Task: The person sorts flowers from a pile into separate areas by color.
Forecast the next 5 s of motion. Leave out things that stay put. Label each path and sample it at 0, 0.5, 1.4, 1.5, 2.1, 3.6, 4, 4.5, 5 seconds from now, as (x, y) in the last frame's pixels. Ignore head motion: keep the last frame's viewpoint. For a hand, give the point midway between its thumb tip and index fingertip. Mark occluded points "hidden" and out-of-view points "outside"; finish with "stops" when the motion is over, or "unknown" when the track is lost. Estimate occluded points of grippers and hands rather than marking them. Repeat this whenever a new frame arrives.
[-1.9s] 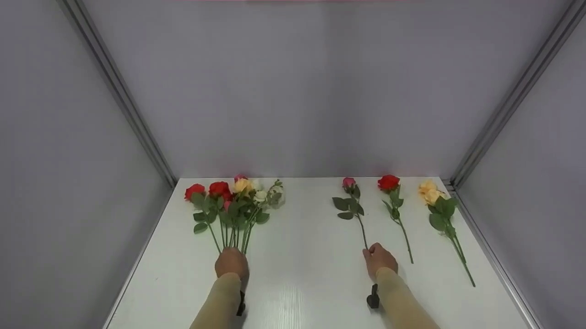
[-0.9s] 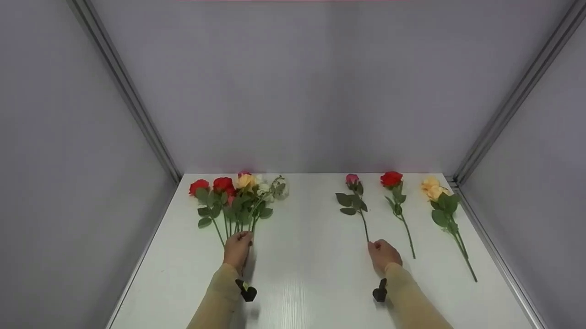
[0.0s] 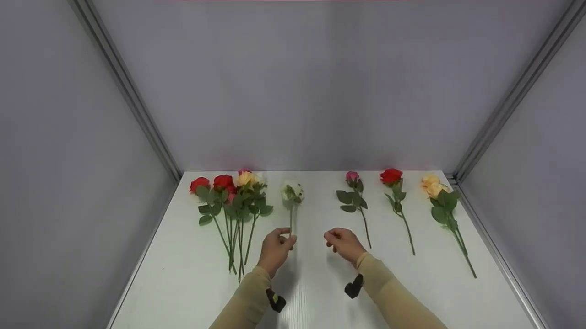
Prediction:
white flower sprig: (292, 207) (317, 215) (316, 217) (315, 217) (310, 208) (315, 207) stops
left hand: (293, 233) (312, 259) (317, 274) (317, 274) (298, 263) (233, 247) stops
right hand: (324, 237) (314, 250) (315, 260) (313, 262) (322, 247) (310, 256) (306, 254) stops

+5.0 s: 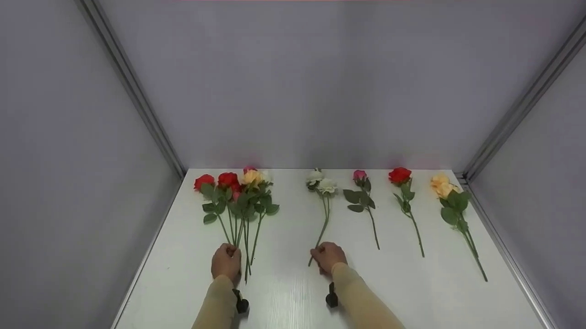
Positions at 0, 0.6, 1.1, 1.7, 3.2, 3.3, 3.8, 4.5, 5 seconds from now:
small dark red rose: (235, 214) (233, 214) (230, 209) (228, 205) (321, 209) (322, 208) (340, 208) (353, 200) (395, 197)
left hand: (236, 250) (232, 250) (228, 243) (230, 227) (303, 250) (303, 250) (303, 254) (301, 257) (262, 255)
right hand: (312, 253) (312, 254) (312, 254) (313, 255) (302, 236) (303, 236) (314, 233) (336, 235) (403, 232)

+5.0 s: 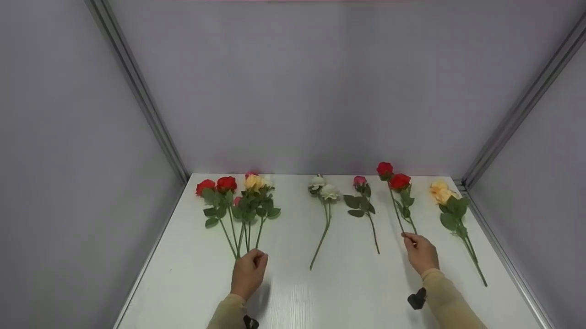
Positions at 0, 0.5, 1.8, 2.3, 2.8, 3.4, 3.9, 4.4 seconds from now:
small dark red rose: (395, 202) (415, 210) (402, 218) stops
left hand: (265, 258) (230, 259) (232, 259) (235, 257) (235, 260) (236, 254) (247, 237) (259, 224)
right hand: (403, 237) (428, 241) (419, 250) (420, 250) (420, 250) (422, 250) (424, 240) (398, 234)

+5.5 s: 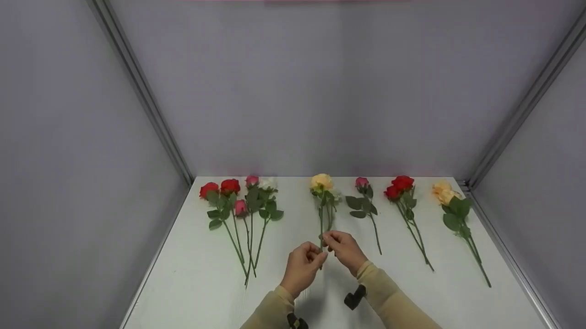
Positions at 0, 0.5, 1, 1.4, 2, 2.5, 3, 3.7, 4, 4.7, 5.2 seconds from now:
yellow rose: (321, 212) (325, 207) (329, 204) (354, 201) (410, 198) (465, 210) (464, 224) (459, 227) (454, 228) (449, 231) (449, 231)
left hand: (323, 254) (328, 259) (317, 262) (289, 258) (247, 258) (237, 264) stops
right hand: (321, 238) (320, 244) (340, 241) (375, 236) (432, 233) (477, 248) (477, 261) (478, 266) (477, 270) (482, 272) (484, 269)

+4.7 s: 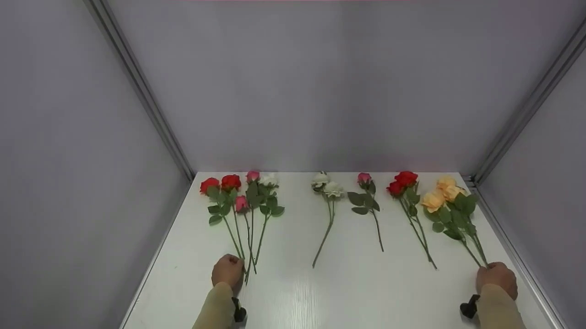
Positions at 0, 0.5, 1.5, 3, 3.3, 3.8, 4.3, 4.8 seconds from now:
long-stemmed bright red rose: (224, 217) (224, 217) (220, 214) (321, 201) (336, 206) (348, 200) (385, 195) (407, 200)
left hand: (238, 262) (237, 260) (232, 242) (325, 250) (337, 258) (322, 260) (268, 250) (243, 249)
right hand: (486, 270) (488, 267) (482, 257) (339, 237) (330, 239) (345, 240) (398, 235) (422, 237)

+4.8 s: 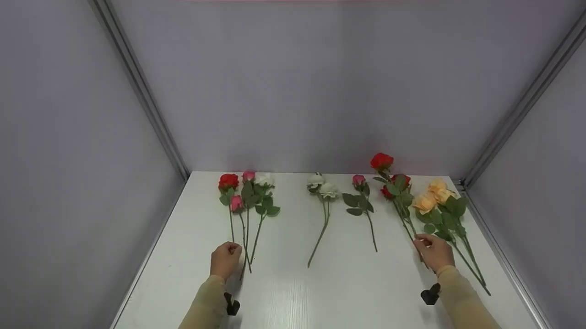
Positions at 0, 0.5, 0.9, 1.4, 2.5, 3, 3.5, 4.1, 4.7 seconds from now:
pink rosebud without leaves: (243, 224) (243, 224) (243, 224) (243, 224) (243, 224) (240, 224) (243, 219) (286, 208) (295, 208)
left hand: (239, 248) (228, 251) (227, 249) (232, 252) (242, 253) (237, 250) (248, 230) (291, 228) (319, 238)
right hand: (415, 238) (423, 243) (420, 245) (421, 249) (420, 249) (423, 248) (402, 234) (341, 235) (322, 249)

